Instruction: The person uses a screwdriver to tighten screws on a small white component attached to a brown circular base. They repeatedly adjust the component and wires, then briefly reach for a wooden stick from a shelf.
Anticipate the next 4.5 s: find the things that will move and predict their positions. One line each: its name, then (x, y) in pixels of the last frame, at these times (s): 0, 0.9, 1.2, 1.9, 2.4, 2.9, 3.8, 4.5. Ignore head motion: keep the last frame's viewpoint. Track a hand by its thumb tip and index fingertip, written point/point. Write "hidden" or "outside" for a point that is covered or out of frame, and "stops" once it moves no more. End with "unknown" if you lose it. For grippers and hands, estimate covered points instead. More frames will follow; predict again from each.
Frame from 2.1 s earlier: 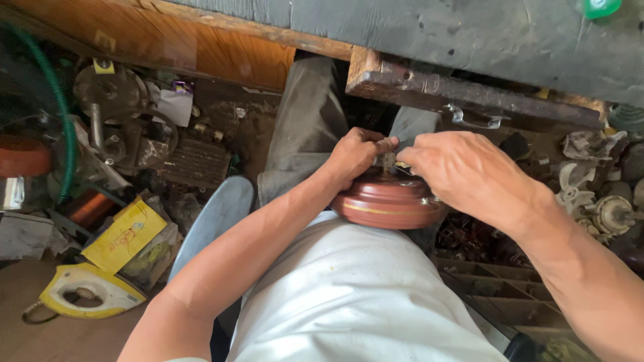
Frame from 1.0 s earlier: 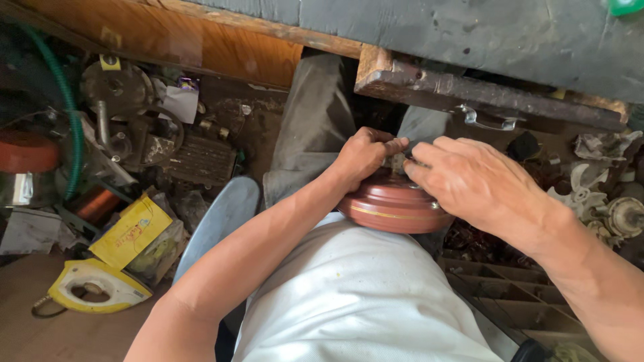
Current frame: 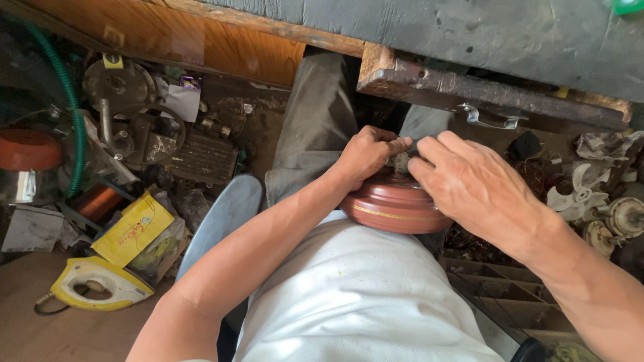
yellow tester screwdriver with red cap: hidden (416, 168) (417, 170) (426, 172) (431, 175) (441, 171) (458, 165) (460, 181)
left hand: (410, 140)/(396, 140) (410, 139)/(397, 140) (409, 140)/(397, 141) (410, 139)/(397, 140) (409, 140)/(399, 145) (409, 140)/(401, 147) (407, 140)/(401, 147) (410, 145)/(416, 155)
right hand: (432, 181)/(428, 173) (427, 183)/(429, 174) (429, 178)/(421, 159) (425, 182)/(418, 156) (417, 186)/(431, 155) (420, 180)/(418, 164) (446, 170)/(469, 143) (448, 183)/(447, 170)

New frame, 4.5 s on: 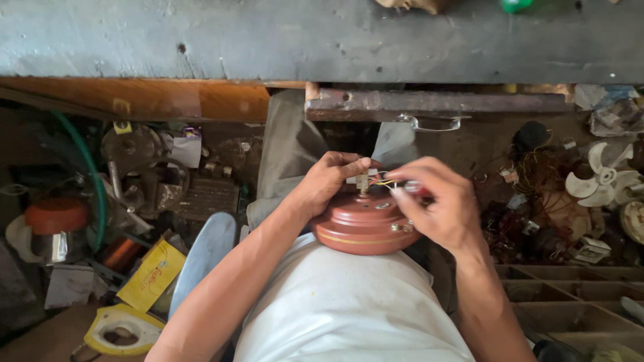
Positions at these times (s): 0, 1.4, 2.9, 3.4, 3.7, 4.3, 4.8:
reddish-brown fan motor with white capacitor: (364, 222) (361, 221) (369, 197) (365, 194) (367, 197) (420, 192) (367, 60)
yellow tester screwdriver with red cap: (411, 187) (386, 181) outside hidden hidden hidden hidden
left hand: (368, 160)/(379, 167) (367, 158)/(382, 162) (367, 156)/(382, 164) (374, 158)/(386, 163) (392, 165)/(401, 167) (478, 217)/(516, 169) outside
right hand: (401, 191)/(396, 178) (378, 188)/(389, 179) outside (408, 188)/(407, 182) (408, 196)/(397, 186) (476, 184)/(466, 167) outside

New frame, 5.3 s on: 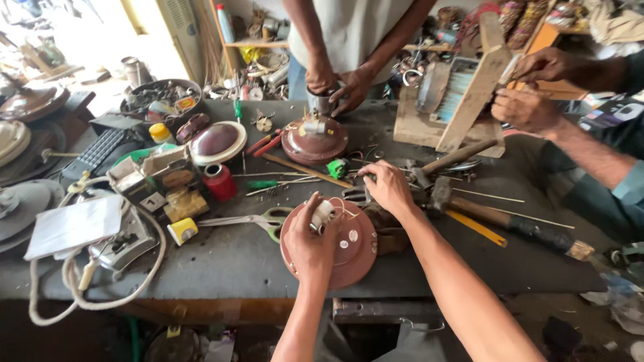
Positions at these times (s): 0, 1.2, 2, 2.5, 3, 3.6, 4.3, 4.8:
small metal bolt: hidden (350, 164) (330, 176) (326, 175) (286, 199) (240, 226) (240, 232) (240, 232)
left hand: (339, 214)/(315, 192) (336, 230)/(308, 196) (335, 186)/(319, 150) (323, 183)/(317, 155) (290, 188)/(278, 159) (244, 232)/(228, 207) (246, 180)/(233, 160) (229, 112)/(227, 110)
right hand: (365, 177)/(363, 172) (353, 168)/(353, 162) (336, 177)/(333, 174) (336, 183)/(331, 176) (347, 166)/(339, 156) (335, 177)/(329, 173) (343, 174)/(339, 167) (338, 179)/(337, 172)

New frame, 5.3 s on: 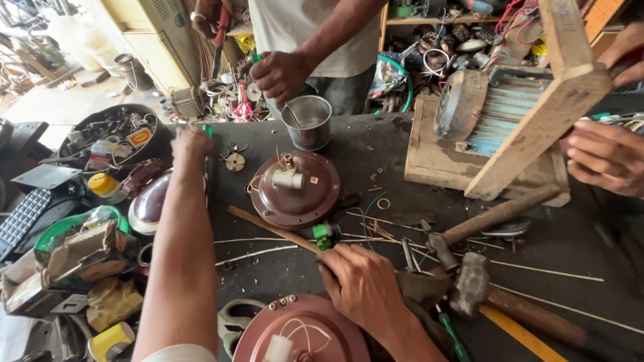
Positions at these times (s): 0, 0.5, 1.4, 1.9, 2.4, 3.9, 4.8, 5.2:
reddish-brown fan motor with white capacitor: (300, 344) (300, 344) (300, 355) (300, 338) (301, 302) stops
yellow-handled screwdriver: hidden (286, 199) outside outside outside outside outside outside
left hand: (209, 136)/(200, 129) (246, 221)/(257, 201) outside/(288, 329) (305, 342)/(294, 303) (300, 286)/(301, 269) stops
right hand: (325, 271)/(324, 260) (323, 274)/(326, 248) outside outside outside/(346, 356) outside/(328, 348) outside/(310, 361) outside

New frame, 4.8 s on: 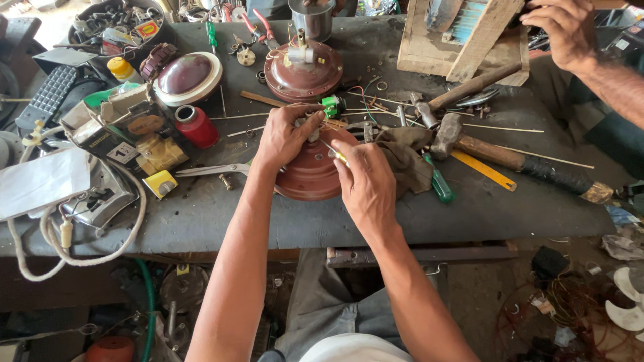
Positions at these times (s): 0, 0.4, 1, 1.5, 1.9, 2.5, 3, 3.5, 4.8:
reddish-brown fan motor with white capacitor: (313, 163) (313, 162) (309, 156) (302, 149) (299, 144) (298, 140) (299, 140) (297, 141) (303, 141)
yellow-handled screwdriver: (339, 156) (344, 159) (329, 138) (316, 120) (322, 120) (315, 109) (335, 119) (325, 127) (315, 114)
left hand: (321, 113)/(321, 106) (320, 112)/(320, 105) (317, 105)/(315, 109) (306, 93)/(306, 94) (302, 90)/(302, 95) (297, 85)/(301, 92) (296, 87)/(301, 94) (296, 87)/(301, 94) (302, 88)/(302, 91)
right hand: (338, 160)/(337, 141) (340, 160)/(344, 140) (329, 145)/(329, 135) (321, 135)/(319, 120) (315, 124)/(320, 108) (310, 115)/(322, 106) (329, 123)/(331, 105) (317, 129)/(320, 114) (311, 117)/(321, 111)

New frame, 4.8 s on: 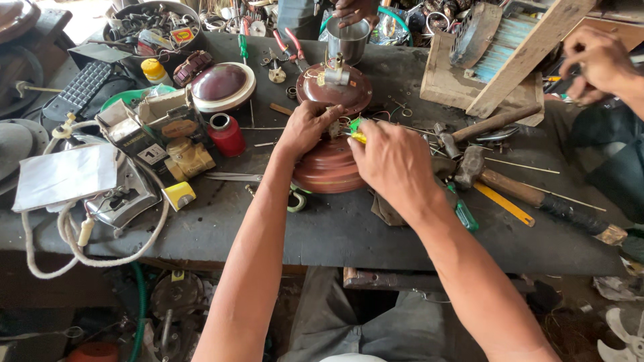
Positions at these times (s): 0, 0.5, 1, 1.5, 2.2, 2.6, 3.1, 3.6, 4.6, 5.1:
reddish-brown fan motor with white capacitor: (333, 160) (337, 161) (334, 158) (334, 158) (333, 157) (331, 159) (333, 163) (341, 176) (346, 176) (347, 176)
yellow-handled screwdriver: (358, 137) (362, 134) (357, 132) (351, 131) (357, 133) (355, 134) hidden hidden (379, 178) (375, 179)
left hand: (340, 109)/(336, 111) (343, 109)/(340, 108) (341, 106)/(338, 107) (342, 107)/(338, 110) (340, 105)/(334, 110) (340, 106)/(334, 112) (343, 108)/(337, 112) (353, 124)/(351, 121) (359, 135)/(358, 124) (359, 134)/(358, 125)
right hand: (354, 139)/(364, 134) (359, 139)/(371, 135) (363, 144)/(358, 132) (353, 139)/(350, 118) (354, 141)/(364, 133) (352, 140)/(358, 129) (356, 145)/(356, 136) (369, 165)/(367, 151) (370, 181)/(367, 166) (368, 176)/(369, 166)

